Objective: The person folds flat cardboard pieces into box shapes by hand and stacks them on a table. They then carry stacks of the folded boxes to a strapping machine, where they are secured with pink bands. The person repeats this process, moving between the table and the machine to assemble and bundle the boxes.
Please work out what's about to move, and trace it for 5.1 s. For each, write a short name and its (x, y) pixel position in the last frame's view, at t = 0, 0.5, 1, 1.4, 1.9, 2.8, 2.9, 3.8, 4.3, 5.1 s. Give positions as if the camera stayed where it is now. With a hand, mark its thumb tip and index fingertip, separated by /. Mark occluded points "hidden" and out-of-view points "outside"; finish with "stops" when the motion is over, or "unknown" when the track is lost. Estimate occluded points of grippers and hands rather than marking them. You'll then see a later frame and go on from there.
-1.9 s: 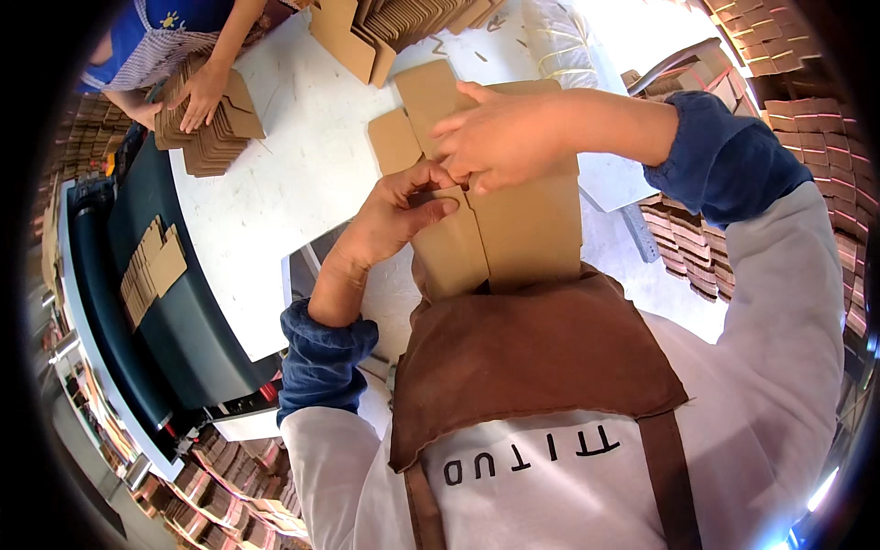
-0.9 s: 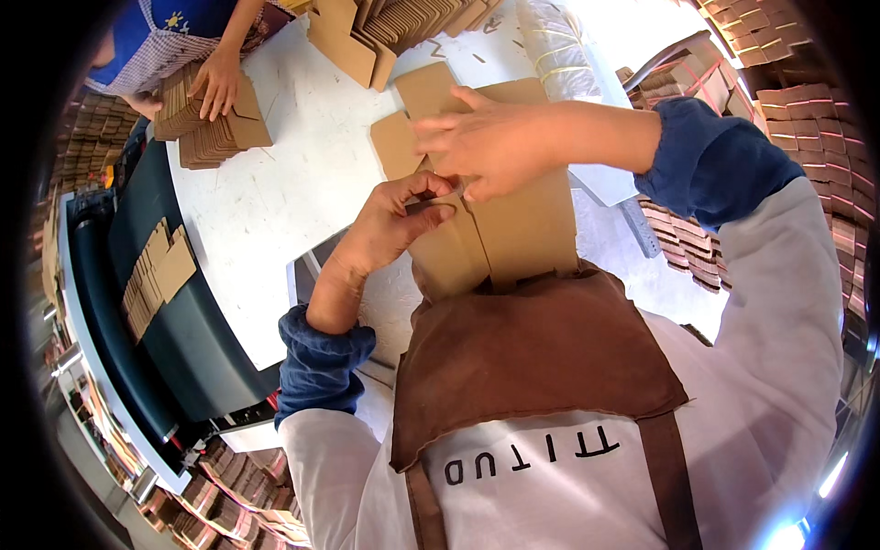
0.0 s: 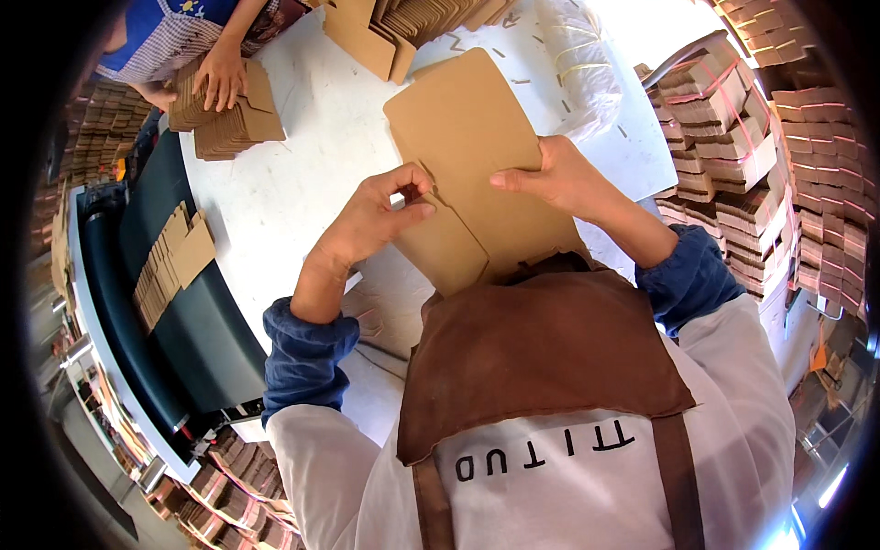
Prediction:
flat brown cardboard box blank: (481, 179) (453, 150) (432, 214) (431, 179) (450, 165) (484, 238) (471, 231) (500, 254) (497, 250) (513, 233)
left hand: (430, 215)/(425, 202) (406, 205)/(400, 190) (402, 233)/(401, 226) (396, 224)/(387, 215) (439, 242)/(399, 195) (443, 265)/(445, 246) (433, 263)/(436, 243) (449, 280)/(457, 266) (452, 271)/(454, 266) (459, 254)/(460, 249)
right hand: (498, 182)/(496, 171) (483, 171)/(492, 161) (473, 223)/(475, 208) (457, 195)/(461, 189) (466, 134)/(459, 137) (528, 274)/(487, 240) (518, 259)/(478, 237) (506, 285)/(476, 279) (503, 286)/(473, 277) (510, 271)/(480, 264)

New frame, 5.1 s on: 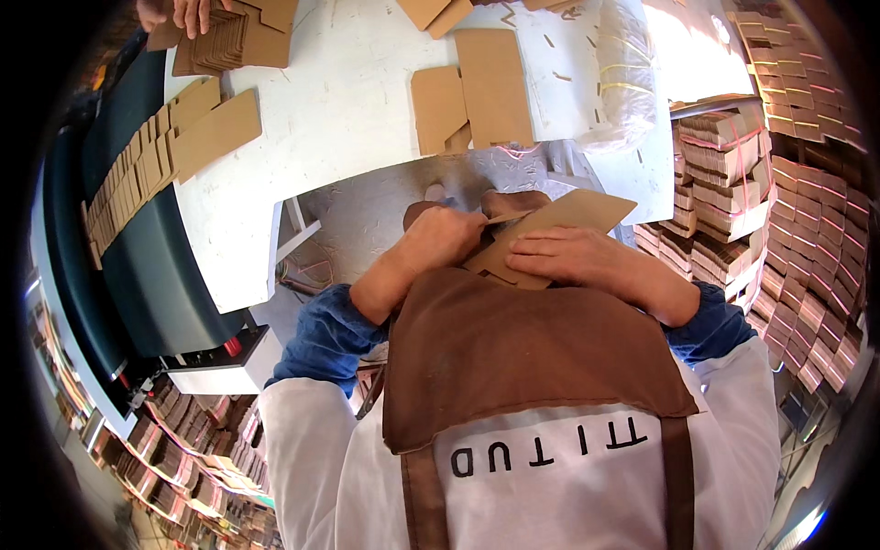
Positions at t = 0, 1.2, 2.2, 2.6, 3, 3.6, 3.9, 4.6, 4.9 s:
flat brown cardboard box blank: (550, 231) (481, 67) (466, 79) stops
left hand: (472, 234)/(474, 228) (375, 115)/(375, 113) (419, 136)/(405, 110) (445, 133)/(420, 108) (452, 132)/(426, 103) (453, 125)/(429, 98) (452, 122)/(430, 94) (444, 125)/(436, 97) (434, 129)/(441, 97)
right hand: (550, 278)/(520, 263) (565, 121)/(519, 110) (456, 135)/(461, 90) (463, 134)/(468, 91) (465, 130)/(471, 89) (466, 122)/(474, 84) (466, 120)/(474, 83) (466, 122)/(466, 90) (469, 124)/(453, 99)

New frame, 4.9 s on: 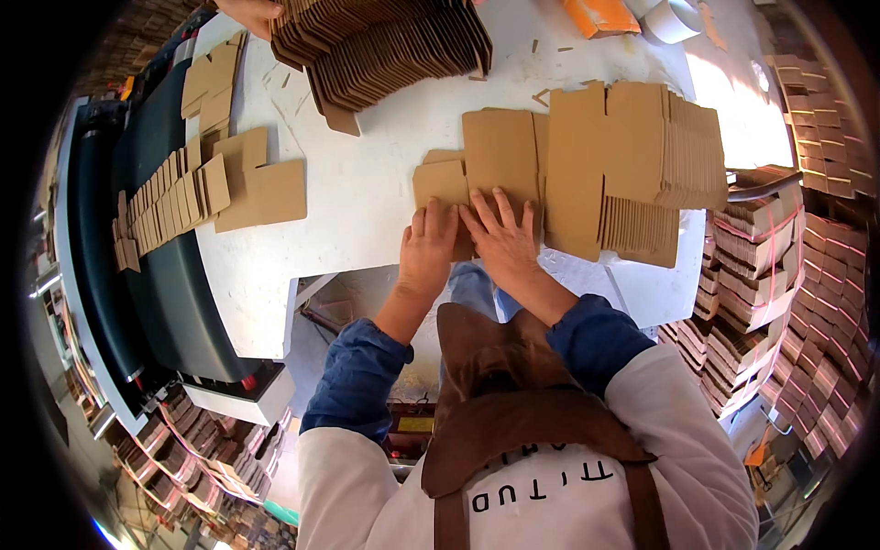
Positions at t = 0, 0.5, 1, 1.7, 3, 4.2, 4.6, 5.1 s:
flat brown cardboard box blank: (490, 179) (490, 188) (445, 329) outside (428, 535) hidden hidden hidden
stack of folded cardboard boxes: hidden hidden hidden outside outside (467, 548) outside outside
left hand: (444, 240)/(453, 207) (429, 214)/(412, 197) (399, 382)/(400, 356) outside/(444, 548) outside (497, 542)/(502, 540) outside/(488, 546) outside/(479, 544)
right hand: (481, 238)/(467, 209) (505, 221)/(512, 185) (460, 278)/(464, 243) (396, 547)/(369, 540) (425, 539)/(422, 535) (435, 546)/(435, 538) stops

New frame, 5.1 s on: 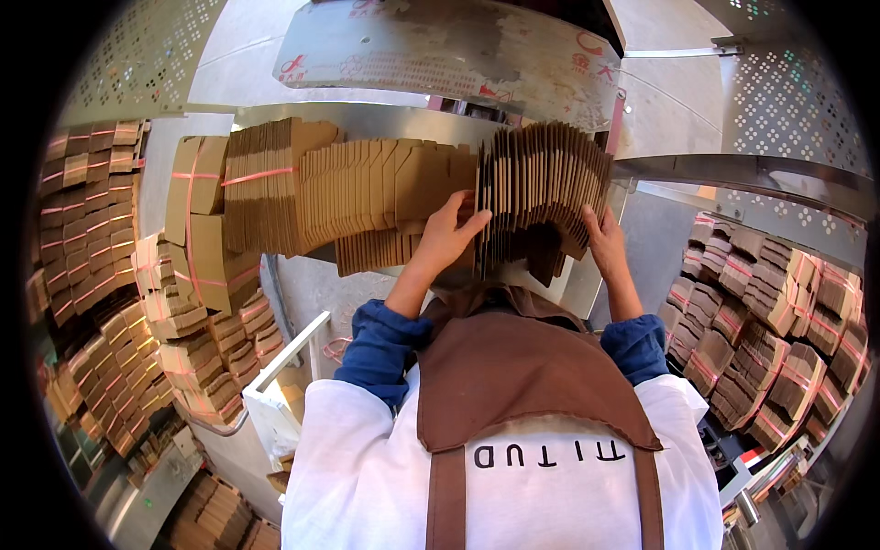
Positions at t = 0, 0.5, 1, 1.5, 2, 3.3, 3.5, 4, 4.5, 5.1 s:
stack of folded cardboard boxes: (542, 195) (538, 193) (527, 195) (525, 203) (542, 202) (524, 198) (529, 229) (531, 224) (523, 163) (565, 144)
smaller row of folded cardboard boxes: (382, 195) (373, 200) (369, 207) (376, 208) (394, 206) hidden hidden hidden hidden hidden
left hand: (487, 213)/(473, 194) (330, 220)/(300, 214) (307, 256)/(292, 258) (326, 252)/(303, 251) (327, 245)/(321, 243) (471, 199)/(467, 174) (471, 198)/(462, 206) (482, 204)/(463, 195) (477, 207)/(467, 180) (515, 195)/(489, 128)
right hand: (587, 206)/(590, 197) (585, 207)/(589, 198) (583, 210)/(585, 201) (585, 212)/(586, 204) (586, 216)/(588, 207) (595, 182)/(580, 185) (581, 195)/(576, 204) (579, 197)/(575, 207) (573, 211)/(596, 153) (616, 161)/(628, 149)

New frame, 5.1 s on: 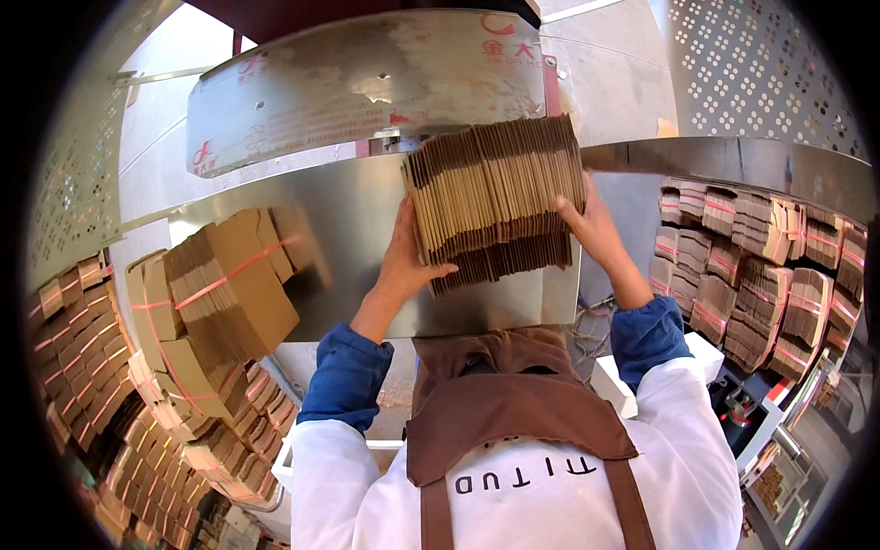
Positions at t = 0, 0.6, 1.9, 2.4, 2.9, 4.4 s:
stack of folded cardboard boxes: (495, 199) (474, 214) (436, 229) (521, 250) (477, 206) (486, 257)
left hand: (455, 269)/(407, 197) (456, 230)/(365, 187) (420, 286)/(373, 216) (551, 294)/(540, 236) (520, 272)/(515, 242) (510, 319)/(506, 257)
right hand: (562, 196)/(574, 169) (554, 214)/(562, 190) (525, 219)/(501, 209) (616, 180)/(602, 183) (401, 38)/(399, 50) (551, 197)/(528, 204)

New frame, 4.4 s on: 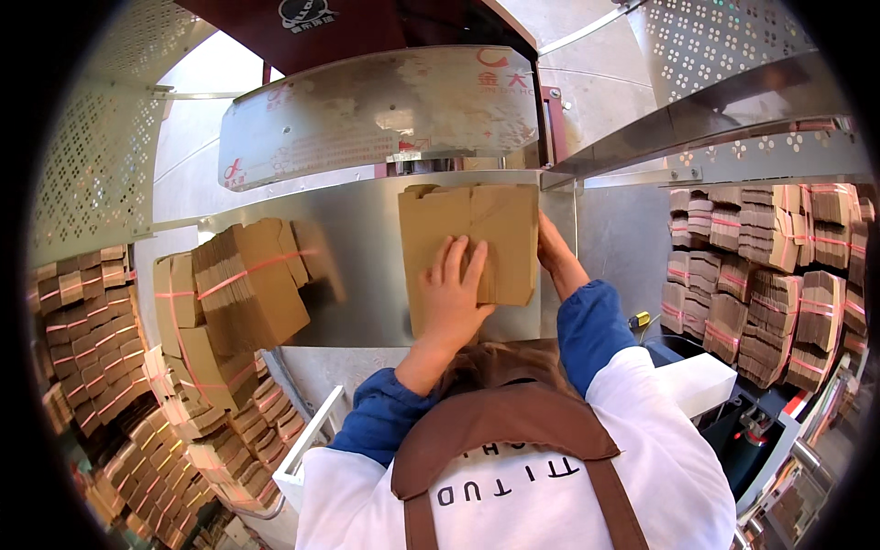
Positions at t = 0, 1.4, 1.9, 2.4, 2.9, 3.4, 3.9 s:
stack of folded cardboard boxes: (470, 254) (510, 188) (506, 184) (504, 186) (497, 199) (477, 287) (472, 284)
left hand: (487, 306)/(477, 244) (480, 226)/(450, 183) (478, 225)/(448, 186) (479, 221)/(446, 172) (460, 235)/(438, 186) (430, 269)/(424, 254) (429, 269)/(422, 251)
right hand: (532, 204)/(514, 214) (557, 228)/(563, 217) (528, 235)/(551, 214) (574, 182)/(564, 181) (563, 195)/(557, 184) (523, 233)/(521, 255) (513, 244)/(515, 246)

